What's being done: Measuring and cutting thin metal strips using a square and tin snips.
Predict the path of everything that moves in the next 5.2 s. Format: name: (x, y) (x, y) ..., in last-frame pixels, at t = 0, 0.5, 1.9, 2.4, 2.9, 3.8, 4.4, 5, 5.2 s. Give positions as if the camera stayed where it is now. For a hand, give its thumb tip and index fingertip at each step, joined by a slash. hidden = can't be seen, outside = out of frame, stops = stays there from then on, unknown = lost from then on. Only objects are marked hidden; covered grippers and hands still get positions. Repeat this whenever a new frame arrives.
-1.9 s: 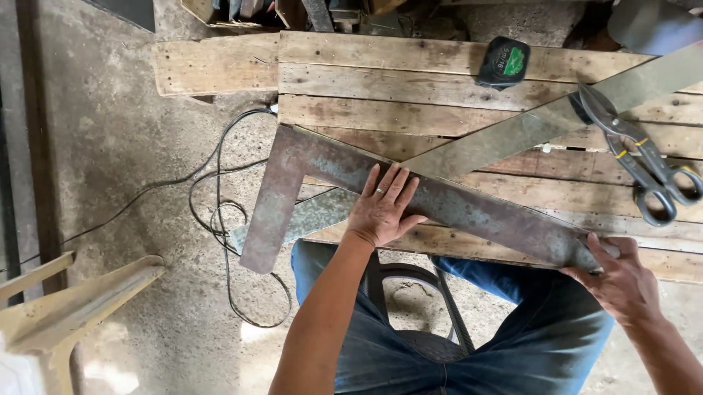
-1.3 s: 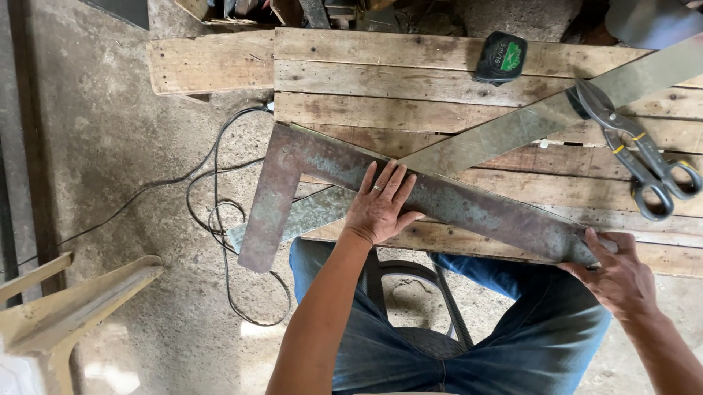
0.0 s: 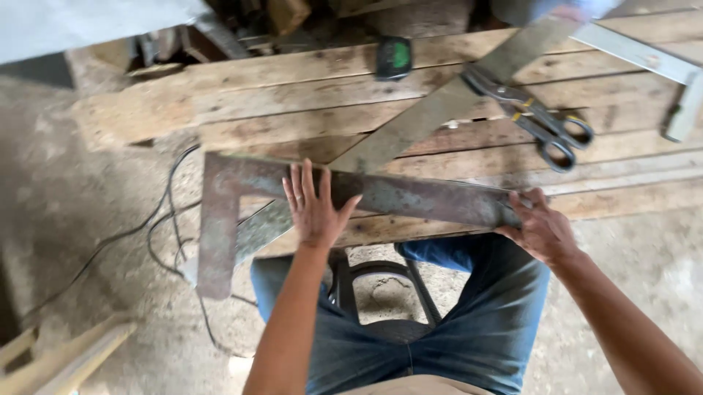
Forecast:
rusty steel L-square: (286, 180) (310, 179) (303, 176) (314, 183) (322, 186) (327, 188) (324, 199) (321, 190) (311, 180)
thin metal scriber with loop handle: hidden hidden hidden hidden hidden (440, 193) (454, 189) (446, 189) (451, 187)
left hand: (361, 200)/(338, 168) (358, 188)/(281, 164) (355, 188)/(278, 158) (443, 197)/(370, 172) (470, 210)/(398, 184) (425, 240)/(396, 214) (230, 253)/(178, 248) (227, 241)/(173, 247) (214, 235)/(158, 243)
right hand: (499, 230)/(512, 192) (404, 176)/(388, 161) (429, 179)/(422, 182) (446, 182)/(438, 181) (473, 191)/(467, 192) (440, 233)/(458, 184) (439, 236)/(460, 190) (437, 230)/(457, 179) (441, 222)/(460, 177)

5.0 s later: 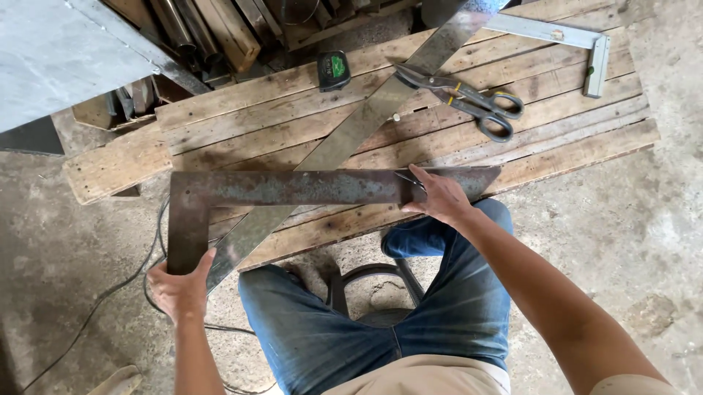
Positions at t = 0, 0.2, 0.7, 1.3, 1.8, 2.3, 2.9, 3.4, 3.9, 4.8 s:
rusty steel L-square: (291, 188) (278, 177) (310, 116) (329, 131) stops
short shiny metal strip: (283, 173) (283, 173) (283, 173) (345, 195) (338, 197) (331, 214) (267, 180) (281, 160) (267, 129) (264, 103)
tin snips with black and yellow handles: (458, 95) (458, 95) (458, 95) (450, 101) (445, 92) (477, 97) (440, 234) (353, 260) (353, 252) (329, 249)
thin metal scriber with loop handle: (412, 181) (415, 177) (428, 119) (410, 172) stops
left hand: (216, 253)/(166, 266) (202, 245)/(151, 258) (222, 172)/(178, 172) (287, 210)/(270, 176) (273, 207)/(277, 194) (245, 280)/(249, 273) (258, 226)/(254, 221) (281, 193)/(279, 192) (299, 210)/(299, 202) (294, 186)/(294, 182)
right hand: (404, 212)/(413, 164) (405, 203)/(414, 161) (418, 155)/(431, 115) (487, 125)/(483, 104) (486, 126)/(490, 102) (526, 103)/(530, 96) (440, 249)/(439, 244) (362, 275)/(381, 287) (365, 277)/(365, 278) (340, 271)/(356, 286)

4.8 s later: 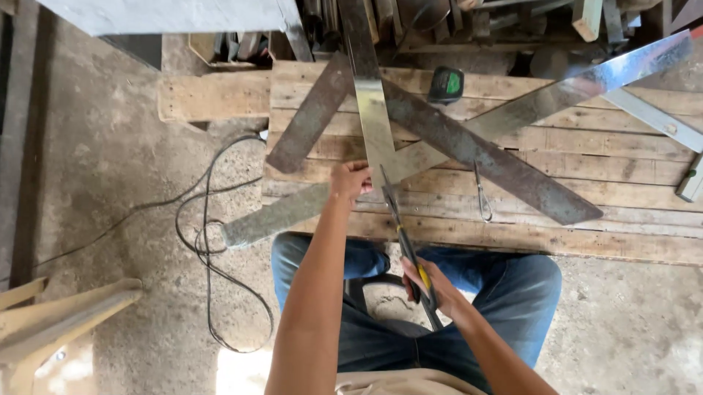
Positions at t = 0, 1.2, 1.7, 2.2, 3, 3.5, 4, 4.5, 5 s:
tin snips with black and yellow handles: (403, 236) (398, 205) (397, 204) (397, 205) (396, 206) (395, 204) stops
left hand: (371, 170)/(371, 167) (375, 144)/(376, 140) (373, 144)/(373, 141) (373, 152)/(373, 153) (373, 157)/(373, 161) (374, 161)/(371, 169) (373, 158)/(369, 166) (374, 172)/(370, 179) (375, 171)/(375, 180)
right hand: (403, 261)/(406, 282) (398, 229)/(397, 251) (398, 228)/(396, 248) (393, 238)/(391, 239) (388, 232)/(402, 238) (389, 230)/(401, 239) (392, 241)/(394, 237) (385, 232)/(392, 240) (385, 237)/(392, 241)

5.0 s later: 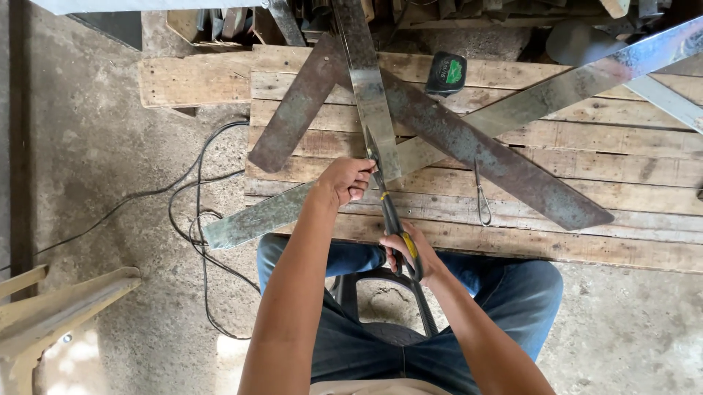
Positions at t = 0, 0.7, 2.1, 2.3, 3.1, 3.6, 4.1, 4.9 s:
short shiny metal strip: (367, 79) (362, 74) (350, 87) (356, 104) (354, 95) (354, 97) (357, 97) (362, 98)
tin snips with black and yellow handles: (387, 202) (385, 203) (389, 219) (403, 232) (399, 211) (398, 214) (395, 208) (400, 204)
left hand: (373, 161)/(372, 171) (364, 154)/(357, 150) (371, 169)/(367, 167) (380, 185)/(373, 182) (376, 179)/(373, 179) (369, 172)/(367, 171) (376, 173)/(371, 180) (377, 166)/(375, 170)
right hand: (381, 236)/(388, 239) (383, 239)/(389, 238) (389, 255)/(398, 251) (405, 268)/(415, 266) (398, 241)/(409, 249) (400, 248)/(406, 244) (391, 242)/(403, 246) (401, 227)/(406, 238)

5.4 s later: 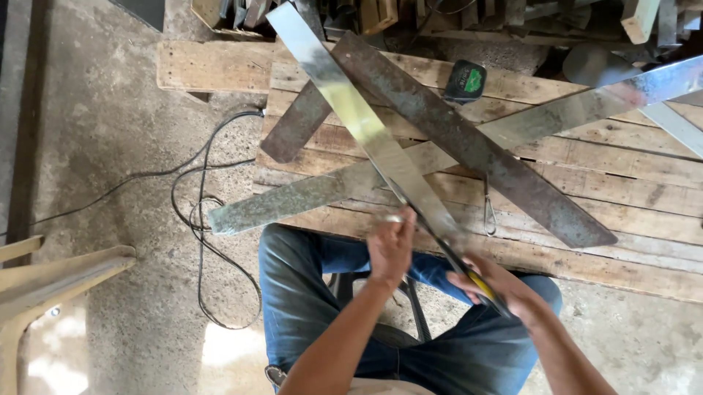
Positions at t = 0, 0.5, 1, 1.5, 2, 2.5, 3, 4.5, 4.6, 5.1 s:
short shiny metal strip: (362, 123) (334, 95) (338, 97) (330, 106) (325, 105) (325, 112) (332, 108) (342, 102) (341, 102) (342, 110)
tin snips with black and yellow handles: (445, 248) (402, 205) (403, 207) (413, 206) (417, 212) (422, 216) (431, 214) (436, 219) stops
left hand: (412, 213)/(411, 210) (375, 180)/(374, 180) (377, 177)/(376, 172) (379, 177)/(378, 175) (383, 182)/(377, 175) (337, 167)/(341, 168) (333, 124)/(334, 126) (352, 127)/(349, 126) (353, 127)/(351, 127) (356, 134)/(353, 134)
right hand: (452, 278)/(454, 264) (405, 231)/(410, 238) (413, 228)/(414, 252) (421, 234)/(423, 241) (431, 240)/(437, 248) (434, 249)/(444, 247) (440, 249)/(451, 248) (445, 256)/(448, 252) stops

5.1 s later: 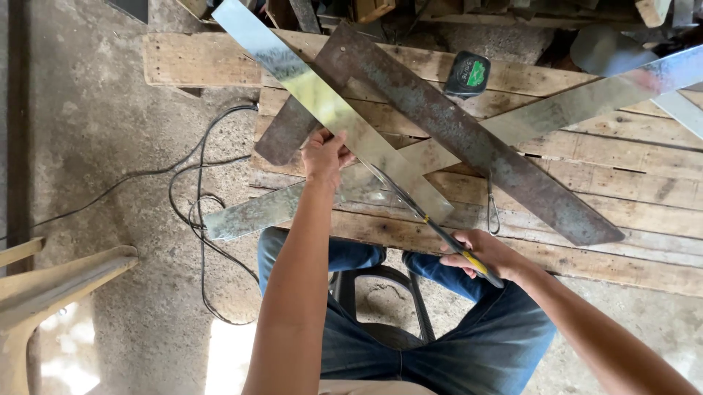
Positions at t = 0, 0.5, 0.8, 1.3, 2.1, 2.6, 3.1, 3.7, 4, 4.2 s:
short shiny metal strip: (332, 110) (332, 111) (334, 109) (345, 122) (355, 129) (353, 131) (364, 145) (357, 140) (363, 144) (364, 143)
left hand: (348, 134)/(345, 135) (349, 137)/(344, 138) (332, 118)/(331, 124) (339, 129)/(337, 133) (350, 140)/(348, 145) (348, 135)/(345, 140) (337, 131)/(330, 141) (336, 129)/(330, 140) (341, 135)/(337, 145) (344, 135)/(339, 146)
right hand: (447, 261)/(447, 255) (450, 263)/(448, 256) (448, 258)/(458, 255) (450, 254)/(472, 268) (447, 258)/(466, 265) (458, 257)/(474, 261) (454, 261)/(473, 267) (464, 265)/(480, 266) (452, 263)/(472, 268) (450, 260)/(469, 266)

